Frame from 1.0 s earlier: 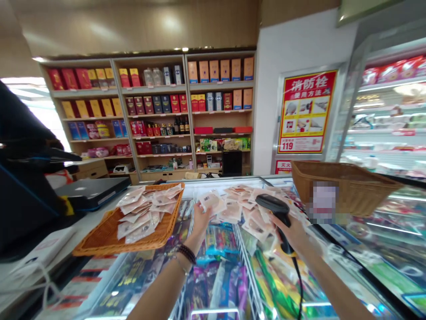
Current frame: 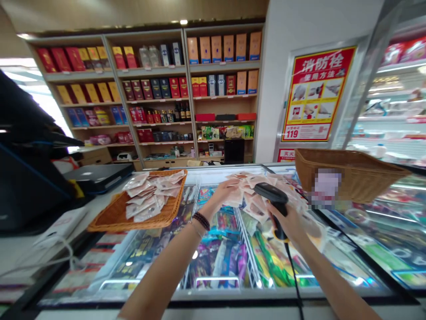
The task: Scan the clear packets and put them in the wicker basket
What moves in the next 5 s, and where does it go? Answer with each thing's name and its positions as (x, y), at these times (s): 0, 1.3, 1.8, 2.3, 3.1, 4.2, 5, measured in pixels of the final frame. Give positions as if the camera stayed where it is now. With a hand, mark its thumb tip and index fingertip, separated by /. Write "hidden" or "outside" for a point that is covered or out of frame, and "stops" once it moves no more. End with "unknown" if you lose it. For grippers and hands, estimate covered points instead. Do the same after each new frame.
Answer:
black handheld barcode scanner: (272, 196) (218, 198) (219, 199) (228, 197) (226, 203) (309, 198) (292, 197)
small clear snack packet: hidden (153, 208) (157, 206) (176, 201) (203, 193) (248, 175) (232, 195)
right hand: (264, 202)/(271, 213) (212, 207)/(221, 213) (214, 207)/(220, 213) (222, 205)/(228, 212) (224, 213)/(231, 220) (298, 199)/(301, 210) (282, 201)/(290, 213)

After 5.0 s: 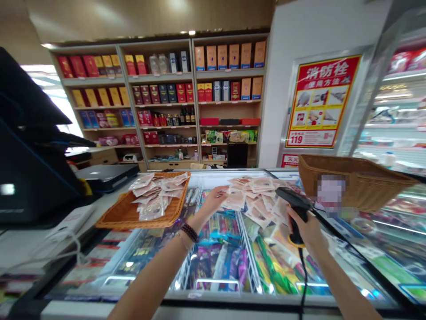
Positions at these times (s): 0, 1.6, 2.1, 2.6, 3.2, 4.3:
black handheld barcode scanner: (294, 203) (237, 199) (228, 206) (233, 204) (306, 204) (292, 200)
small clear snack packet: (153, 208) hidden (203, 198) (201, 197) (236, 181) (233, 199)
right hand: (283, 206)/(291, 218) (231, 205)/(236, 212) (225, 214)/(233, 223) (228, 211)/(236, 221) (294, 205)/(300, 216) (281, 203)/(289, 214)

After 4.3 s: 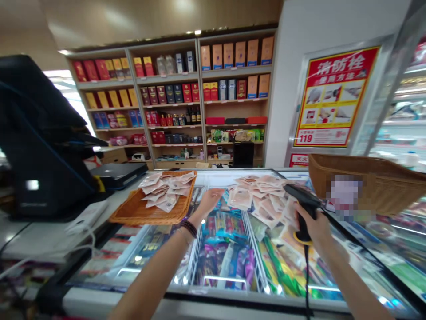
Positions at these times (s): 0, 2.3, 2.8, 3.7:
black handheld barcode scanner: (302, 200) (239, 200) (238, 200) (233, 204)
small clear snack packet: hidden (183, 189) (215, 194) (207, 193)
left hand: (222, 195)/(225, 194) (179, 189)/(179, 195) (214, 199)/(211, 203) (210, 200)/(204, 196)
right hand: (290, 203)/(298, 215) (233, 206)/(240, 214) (233, 207)/(240, 215) (230, 212)/(238, 223)

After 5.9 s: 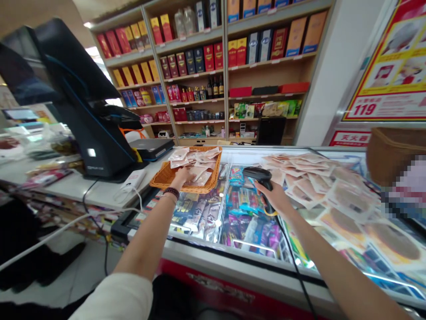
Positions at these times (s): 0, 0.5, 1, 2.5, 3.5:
black handheld barcode scanner: (258, 175) (260, 177) (268, 176) (281, 177) (356, 190)
small clear snack packet: (196, 172) (211, 166) (224, 161) (237, 171) hidden
right hand: (252, 182)/(260, 189) (255, 183)/(261, 190) (261, 182)/(267, 190) (277, 185)/(284, 196) (346, 197)/(355, 213)

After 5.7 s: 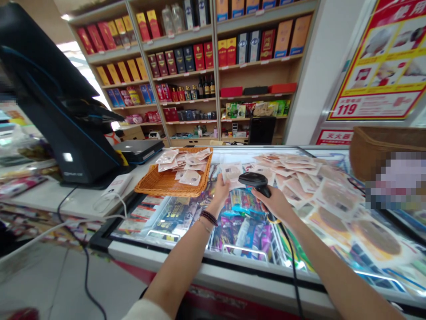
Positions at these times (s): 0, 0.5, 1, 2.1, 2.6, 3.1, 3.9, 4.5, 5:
black handheld barcode scanner: (255, 181) (256, 179) (299, 170) (307, 178) (242, 177) (248, 177) (250, 181) (250, 182) (311, 177)
small clear snack packet: hidden hidden (240, 167) (263, 177) hidden hidden hidden hidden hidden
small clear snack packet: (190, 178) (190, 178) (190, 178) (190, 178) (190, 178) (191, 175) (227, 174) (225, 174) (241, 163)
right hand: (251, 189)/(259, 198) (251, 187)/(259, 199) (291, 177)/(299, 188) (297, 185)/(305, 197) (237, 185)/(245, 192) (242, 184)/(249, 189) (245, 188)/(255, 196) (245, 190)/(255, 200) (303, 184)/(310, 196)

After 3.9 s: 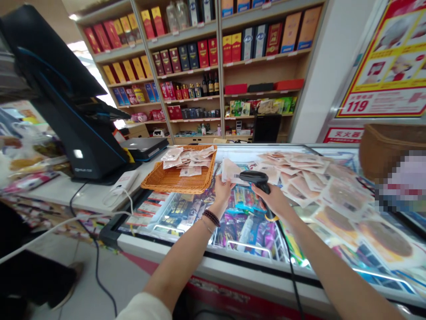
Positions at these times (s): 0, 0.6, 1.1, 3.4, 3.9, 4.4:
black handheld barcode scanner: (255, 179) (254, 179) (318, 175) (257, 172) stops
small clear snack packet: (232, 172) (229, 171) (245, 160) hidden hidden hidden
small clear snack packet: (191, 171) (191, 171) (191, 171) (191, 171) (197, 163) (199, 158)
left hand: (233, 176)/(227, 171) (230, 176)/(223, 172) (242, 165)/(237, 163) (190, 169)/(188, 168) (195, 165)/(191, 166) (204, 159)/(201, 158)
right hand: (249, 185)/(259, 194) (250, 188)/(259, 198) (309, 182)/(316, 194) (251, 180)/(258, 187) stops

